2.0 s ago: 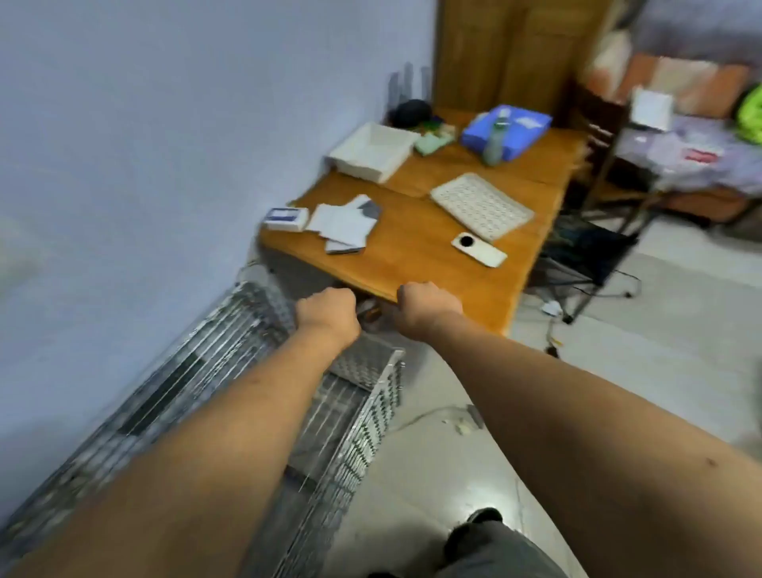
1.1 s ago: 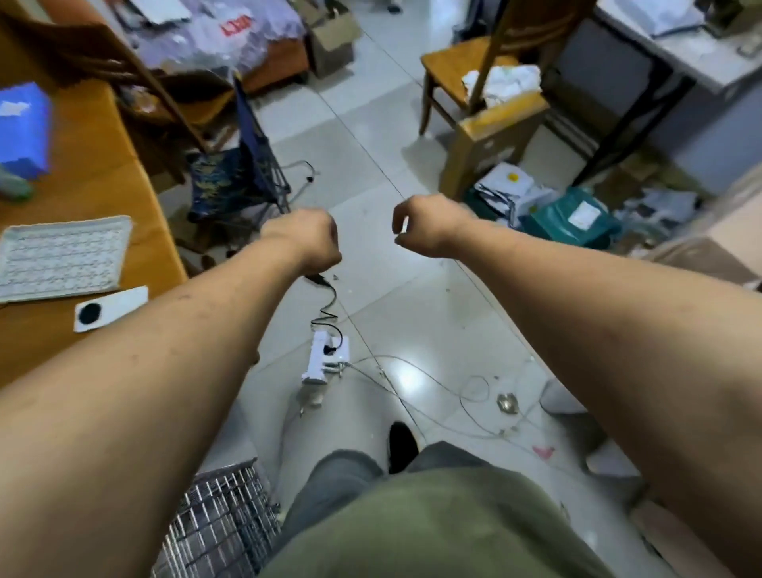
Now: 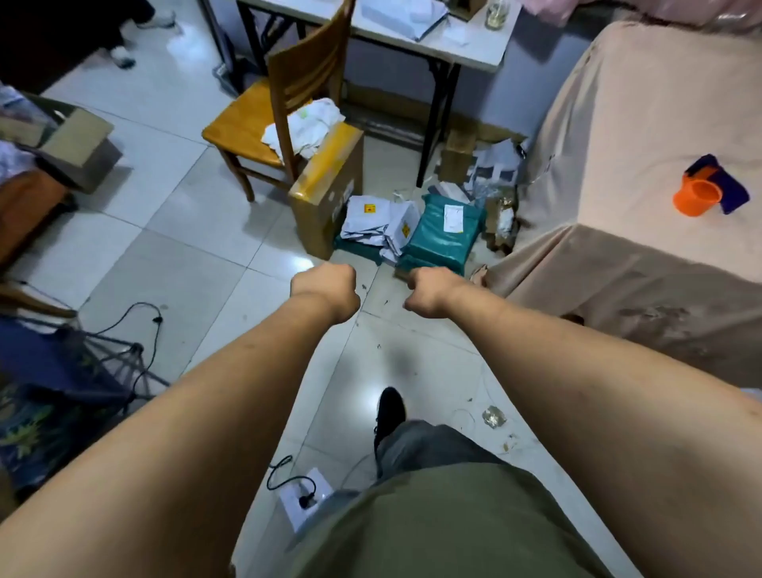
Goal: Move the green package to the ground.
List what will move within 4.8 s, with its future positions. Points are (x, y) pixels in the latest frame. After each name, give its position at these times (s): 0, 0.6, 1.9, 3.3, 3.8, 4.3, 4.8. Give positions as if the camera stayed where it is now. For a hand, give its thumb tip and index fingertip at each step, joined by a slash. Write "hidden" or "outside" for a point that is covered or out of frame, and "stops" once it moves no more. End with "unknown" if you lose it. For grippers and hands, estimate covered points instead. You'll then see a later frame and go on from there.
green package with handwritten label: (443, 234) (443, 234) (446, 225) (477, 86) (550, 143) (570, 453) outside
left hand: (348, 293)/(348, 286) (373, 174)/(378, 158) (441, 228)/(440, 209) (459, 102)/(479, 62) (516, 152)/(586, 115) (530, 412)/(667, 452) outside
right hand: (412, 301)/(412, 290) (417, 186)/(431, 165) (447, 232)/(470, 218) (465, 103)/(527, 85) (514, 159)/(605, 178) (510, 456)/outside outside

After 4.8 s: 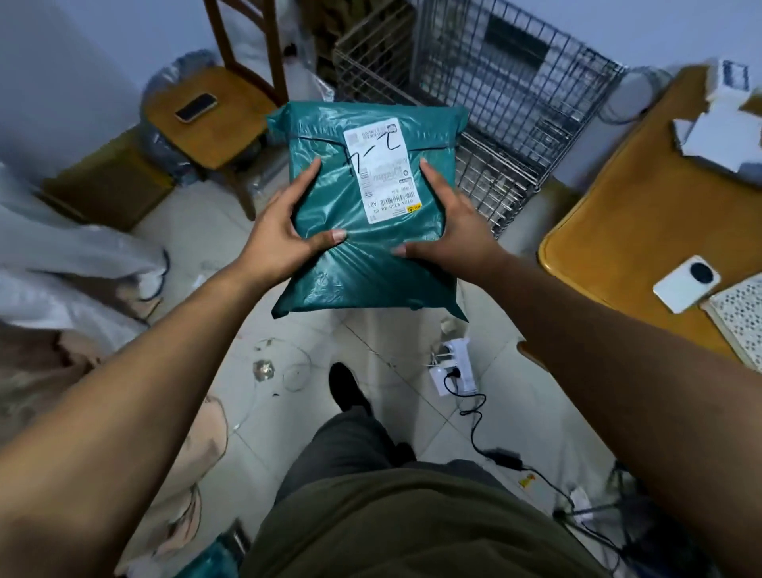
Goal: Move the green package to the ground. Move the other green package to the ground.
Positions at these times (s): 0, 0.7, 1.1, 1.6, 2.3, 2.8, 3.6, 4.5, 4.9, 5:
green package with handwritten label: (371, 209) (348, 105) (339, 106) (323, 137) (330, 210) stops
left hand: (349, 232)/(319, 162) (323, 76)/(303, 33) (337, 62)/(302, 28) (314, 93)/(263, 84) (331, 193)/(300, 195) (336, 198)/(313, 194) (210, 84)/(168, 64) (235, 261)/(190, 293) (293, 332)/(273, 378) (314, 345)/(300, 394)
right hand: (397, 251)/(429, 163) (363, 94)/(383, 25) (355, 74)/(358, 26) (332, 101)/(320, 67) (341, 197)/(326, 175) (339, 199)/(332, 183) (209, 87)/(175, 69) (225, 227)/(161, 260) (275, 295)/(240, 353) (287, 307)/(259, 369)

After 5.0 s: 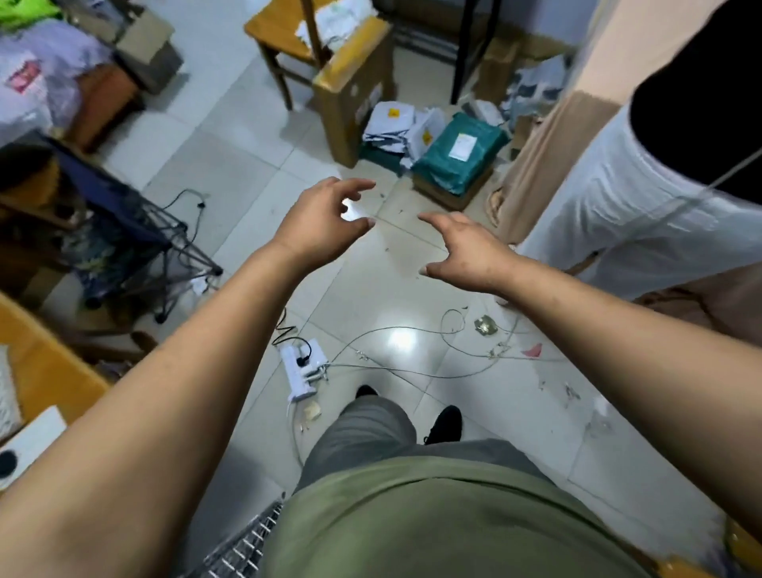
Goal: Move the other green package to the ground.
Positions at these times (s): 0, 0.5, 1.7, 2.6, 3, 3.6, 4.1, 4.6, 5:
green package with printed label: (461, 151) (461, 151) (461, 151) (461, 151) (464, 151) (467, 126) (472, 60) (471, 27) (417, 103)
left hand: (372, 220)/(371, 182) (292, 191)/(287, 162) (360, 17)/outside (447, 92)/(455, 72) (451, 144)/(459, 125) (461, 124)/(465, 100) (456, 55)/(483, 21) (440, 10)/outside (383, 66)/(453, 62)
right hand: (420, 269)/(422, 211) (343, 210)/(341, 163) (375, 28)/(394, 2) (462, 100)/(488, 85) (459, 148)/(486, 136) (462, 128)/(492, 113) (459, 62)/(499, 38) (442, 17)/(504, 2) (383, 79)/(421, 102)

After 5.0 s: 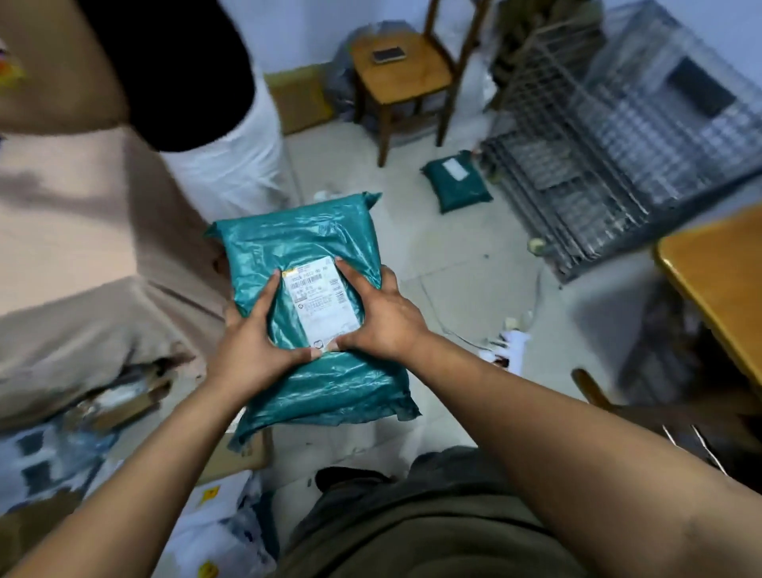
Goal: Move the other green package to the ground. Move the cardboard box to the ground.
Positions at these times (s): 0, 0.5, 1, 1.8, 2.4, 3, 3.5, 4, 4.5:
green package with printed label: (316, 312) (520, 237) (531, 171) (521, 82) (503, 78) (462, 151) (458, 163) stops
left hand: (324, 356)/(276, 269) (516, 262)/(499, 186) (525, 180)/(514, 128) (526, 86)/(503, 54) (512, 83)/(490, 54) (460, 153)/(450, 139) (453, 166)/(447, 154) (457, 138)/(443, 127) (446, 69)/(423, 54)
right hand: (333, 347)/(342, 259) (540, 267)/(564, 193) (545, 185)/(567, 132) (539, 91)/(540, 57) (520, 86)/(518, 50) (472, 155)/(471, 129) (469, 165)/(471, 144) (459, 135)/(456, 114) (449, 74)/(433, 57)

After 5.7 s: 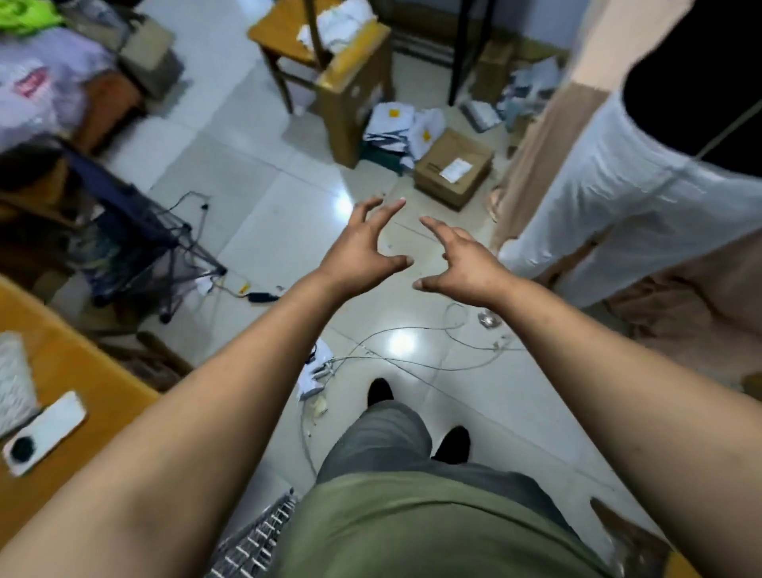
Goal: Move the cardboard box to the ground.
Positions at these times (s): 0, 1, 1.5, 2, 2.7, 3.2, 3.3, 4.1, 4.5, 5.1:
brown cardboard box with handwriting: (454, 168) (454, 168) (454, 168) (454, 168) (457, 163) (457, 156) (458, 149) (462, 14) (461, 7) (414, 201)
left hand: (408, 263)/(398, 202) (305, 120)/(301, 80) (375, 36)/(377, 5) (422, 56)/(422, 42) (441, 162)/(446, 137) (444, 154)/(450, 128) (445, 146)/(453, 119) (445, 4)/outside outside (407, 165)/(500, 185)
right hand: (413, 284)/(423, 215) (329, 140)/(353, 103) (402, 47)/(421, 21) (445, 55)/(475, 34) (457, 163)/(482, 147) (458, 158)/(486, 140) (458, 151)/(486, 133) (449, 11)/outside (436, 0)/(502, 10) (372, 176)/(414, 241)

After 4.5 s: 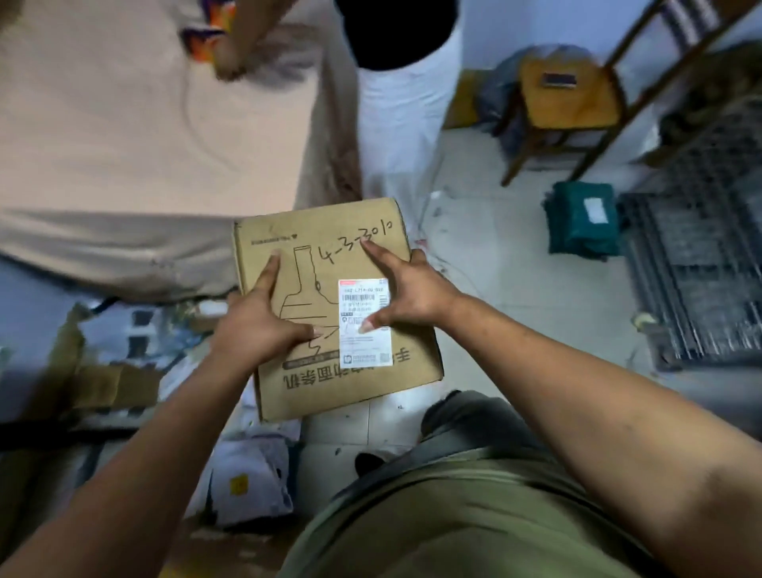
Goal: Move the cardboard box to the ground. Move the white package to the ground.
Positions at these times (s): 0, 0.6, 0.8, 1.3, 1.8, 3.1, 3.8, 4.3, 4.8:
brown cardboard box with handwriting: (337, 307) (618, 231) (663, 215) (724, 149) (707, 159) (596, 221) (586, 221) (590, 227) (590, 227)
left hand: (321, 331)/(271, 249) (636, 236)/(621, 151) (678, 211)/(670, 133) (738, 121)/(748, 57) (738, 118)/(735, 71) (613, 193)/(598, 172) (601, 196)/(588, 178) (609, 149)/(588, 129) (650, 124)/(607, 113)
right hand: (360, 331)/(367, 240) (682, 254)/(731, 178) (731, 227)/outside outside outside (631, 197)/(636, 170) (616, 193)/(621, 175) (611, 150)/(601, 131) (647, 125)/(610, 106)

